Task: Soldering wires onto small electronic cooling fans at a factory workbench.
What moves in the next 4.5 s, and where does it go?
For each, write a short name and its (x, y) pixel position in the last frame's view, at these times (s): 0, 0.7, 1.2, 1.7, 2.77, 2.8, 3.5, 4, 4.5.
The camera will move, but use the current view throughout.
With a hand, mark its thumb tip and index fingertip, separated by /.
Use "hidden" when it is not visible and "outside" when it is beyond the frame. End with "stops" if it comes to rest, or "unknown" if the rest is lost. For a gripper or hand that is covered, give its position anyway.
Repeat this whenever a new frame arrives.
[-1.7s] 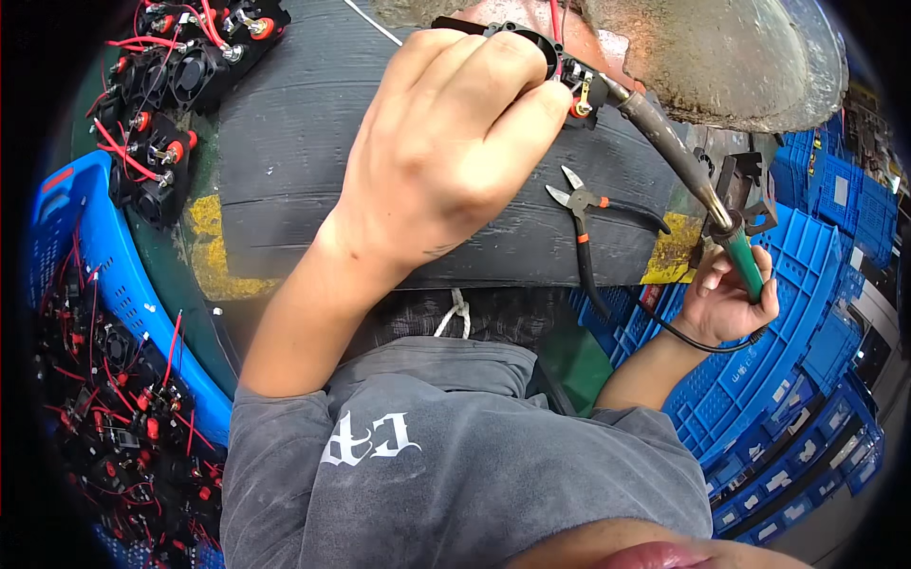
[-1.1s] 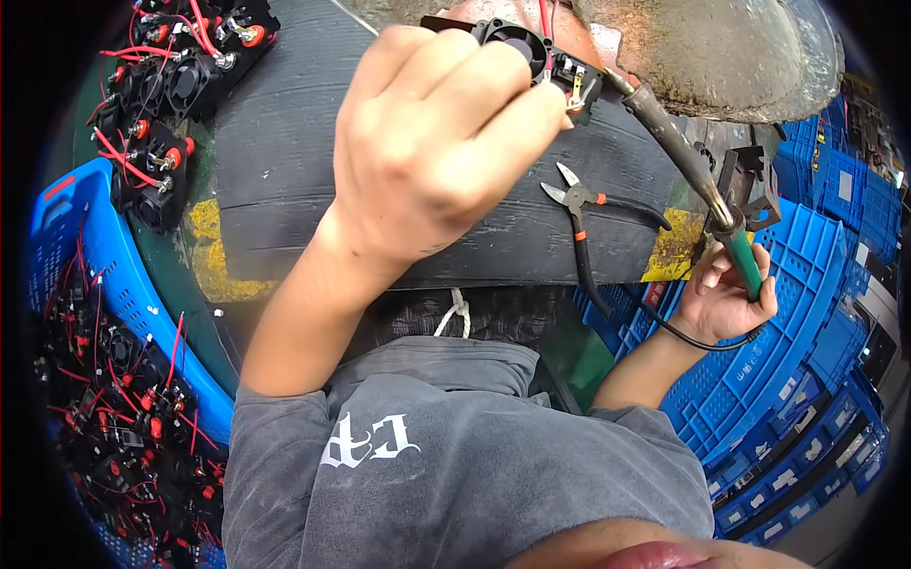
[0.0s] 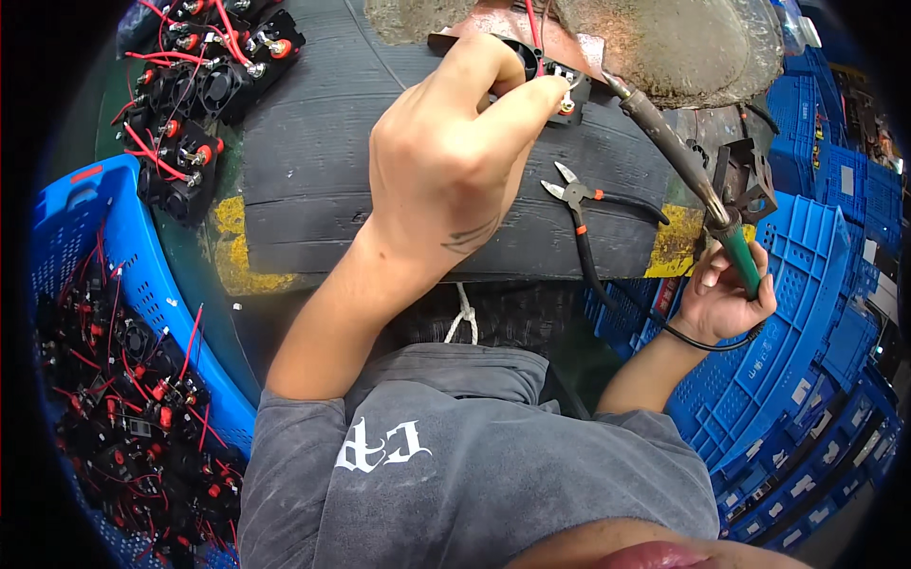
green-handled soldering iron: (695, 176) (682, 182) (678, 181) (678, 183) (682, 185) (681, 185) (682, 187) (681, 179) (680, 176)
left hand: (536, 101)/(556, 84) (518, 117)/(545, 90) (522, 118)/(547, 93) (521, 120)/(549, 94) (517, 126)/(544, 101) (517, 126)/(544, 101) (522, 119)/(539, 93) (525, 105)/(545, 89) (526, 105)/(544, 86)
right hand: (772, 283)/(755, 234) (763, 268)/(742, 223) (761, 267)/(737, 221) (762, 267)/(738, 222) (766, 265)/(742, 223) (765, 264)/(741, 222) (765, 266)/(741, 222) (763, 257)/(739, 213) (762, 254)/(739, 210)

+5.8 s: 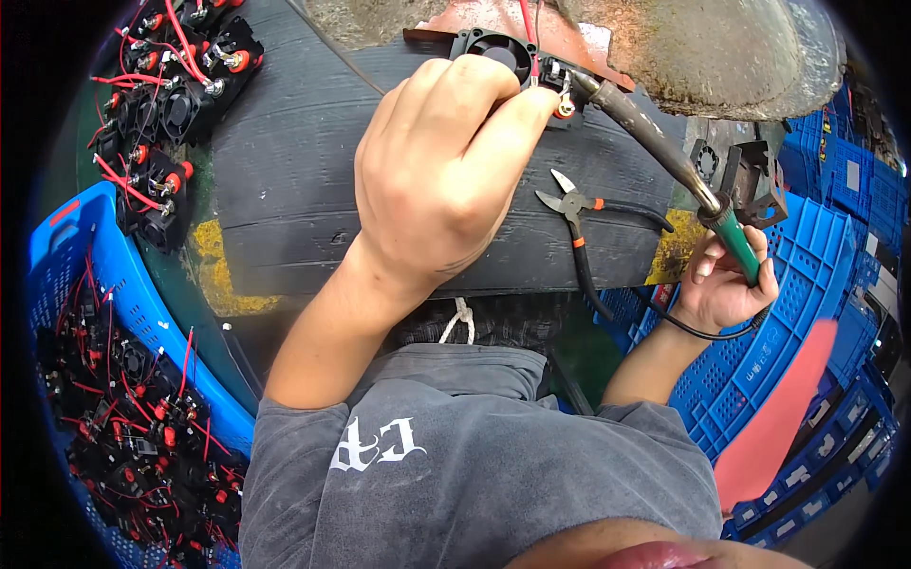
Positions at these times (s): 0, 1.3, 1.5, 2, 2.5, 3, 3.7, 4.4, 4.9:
green-handled soldering iron: (690, 178) (707, 231) (723, 276) (723, 298) (717, 300) (722, 315) (724, 334) (758, 296) (751, 256)
silver solder wire: (376, 87) (317, 83) (310, 75) (302, 61) (303, 59) (296, 64) (292, 55) (294, 53) (203, 130)
left hand: (521, 112)/(544, 92) (498, 97)/(513, 71) (495, 92)/(509, 64) (493, 82)/(503, 57) (484, 82)/(495, 61) (483, 81)/(491, 55) (489, 78)/(460, 68) (472, 82)/(455, 75) (342, 154)/(327, 119)
right hand: (771, 271)/(750, 224) (770, 317)/(756, 274) (760, 358)/(755, 321) (726, 376)/(726, 344) (728, 367)/(724, 333) (737, 397)/(735, 363) (723, 405)/(729, 371) (743, 354)/(748, 319) (716, 279)/(734, 265)

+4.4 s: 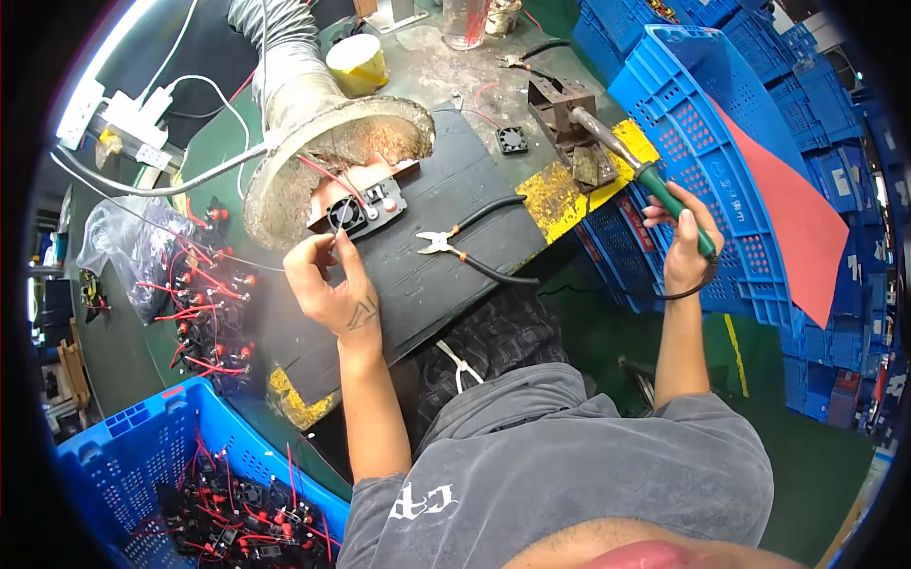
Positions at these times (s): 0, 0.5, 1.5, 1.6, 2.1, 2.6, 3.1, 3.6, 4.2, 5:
green-handled soldering iron: (633, 162) (593, 149) stops
black fan assembly with red wire: (364, 209) (364, 209) (365, 238) (377, 250) (224, 380) (194, 313) (197, 316) hidden hidden hidden
silver solder wire: (270, 267) (251, 311) (272, 300) (272, 300) (272, 300) (272, 300) (272, 300) (272, 300) (75, 181) (159, 305)
left hand: (343, 234)/(330, 238) (312, 296)/(298, 285) (373, 268)/(348, 223) (388, 284)/(361, 237) (261, 400)/(211, 388) (212, 321)/(184, 321) (212, 320)/(188, 320) unknown
right hand: (684, 208)/(668, 183) (605, 189)/(604, 166) (627, 250)/(610, 234) (578, 252)/(557, 239) (508, 199)/(489, 201) (547, 200)/(527, 198) (518, 190)/(499, 189) (516, 204)/(500, 200) (538, 220)/(521, 219) (400, 339)/(350, 293)

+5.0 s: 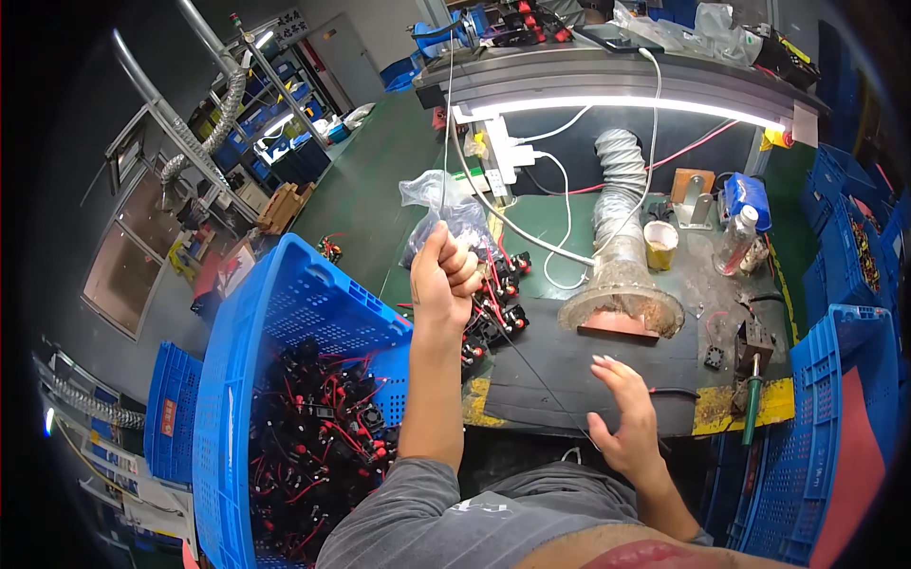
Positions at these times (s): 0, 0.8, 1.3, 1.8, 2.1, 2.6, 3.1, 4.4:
silver solder wire: (454, 270) (457, 340) (497, 340) (524, 298) (526, 304) (522, 300) (509, 312) (562, 383)
left hand: (439, 222)/(435, 263) (399, 262)/(393, 308) (431, 234)/(430, 268) (463, 167)/(456, 210) (464, 178)/(458, 221) (469, 186)/(466, 225) (420, 173)/(404, 208) (413, 192)/(403, 210)
right hand: (600, 411)/(603, 371) (553, 391)/(559, 392) (629, 473)/(648, 488) (632, 478)/(649, 496) (627, 473)/(643, 492) (606, 468)/(625, 486) (662, 462)/(678, 476) (677, 501)/(685, 514)

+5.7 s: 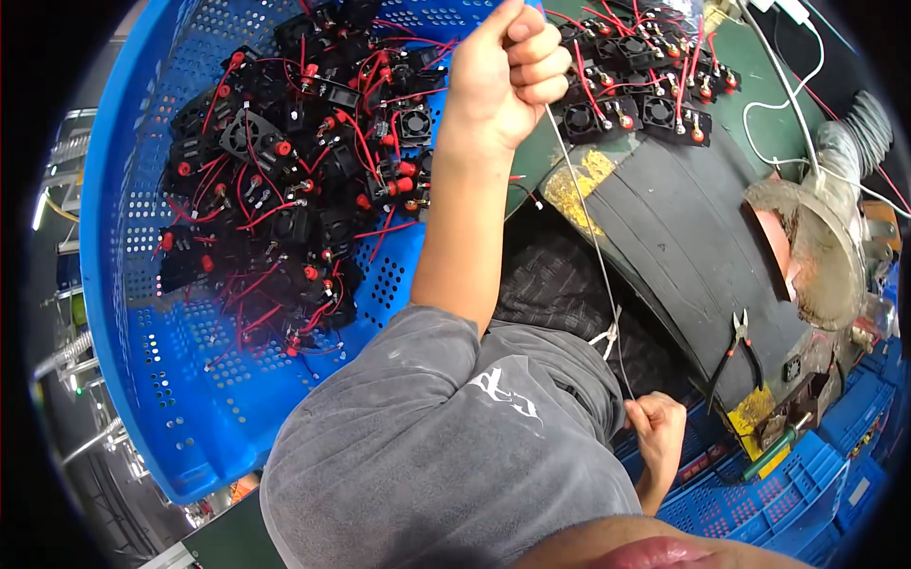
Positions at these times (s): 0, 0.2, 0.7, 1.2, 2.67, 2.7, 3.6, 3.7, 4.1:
silver solder wire: (576, 185) (567, 162) (533, 142) (567, 146) (594, 150) stops
black fan assembly with red wire: hidden hidden hidden (278, 81) (642, 168) (657, 168) (706, 294) (704, 303) (702, 308)
left hand: outside/(508, 38) outside (363, 67)/(351, 43) (302, 97)/(320, 63) (645, 192)/(645, 142) (665, 213)/(665, 158) (713, 320)/(722, 283) (710, 331)/(723, 297) (697, 346)/(722, 322)
right hand: (623, 404)/(634, 422) (640, 367)/(662, 386) (663, 299)/(676, 304) (682, 272)/(687, 267) (677, 286)/(693, 266) (683, 294)/(699, 274) (764, 313)/(762, 304) (769, 303)/(764, 294) (769, 301)/(756, 294)

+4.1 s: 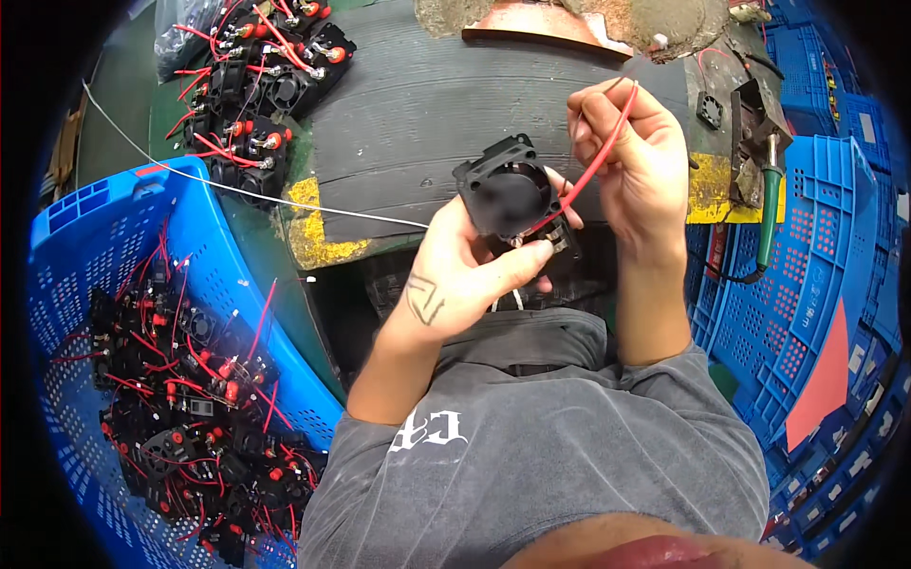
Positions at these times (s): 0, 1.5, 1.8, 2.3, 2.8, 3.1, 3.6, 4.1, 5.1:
black fan assembly with red wire: (515, 198) (567, 181) (572, 195) (607, 149) (593, 88) (576, 52) (557, 46) (551, 59) (557, 59)
left hand: (551, 245)/(558, 181) (470, 138)/(575, 131) (541, 96)/(599, 113) (593, 69)/(591, 70) outside/(571, 12) (551, 5)/outside (514, 71)/(524, 35) (518, 80)/(517, 47) (516, 74)/(522, 57)
right hand: (590, 96)/(570, 102) (577, 231)/(597, 134) (580, 250)/(593, 144) (615, 198)/(634, 109) (612, 131)/(611, 49) (574, 72)/(571, 7) (580, 77)/(568, 16) (582, 89)/(573, 38) (587, 90)/(590, 47)

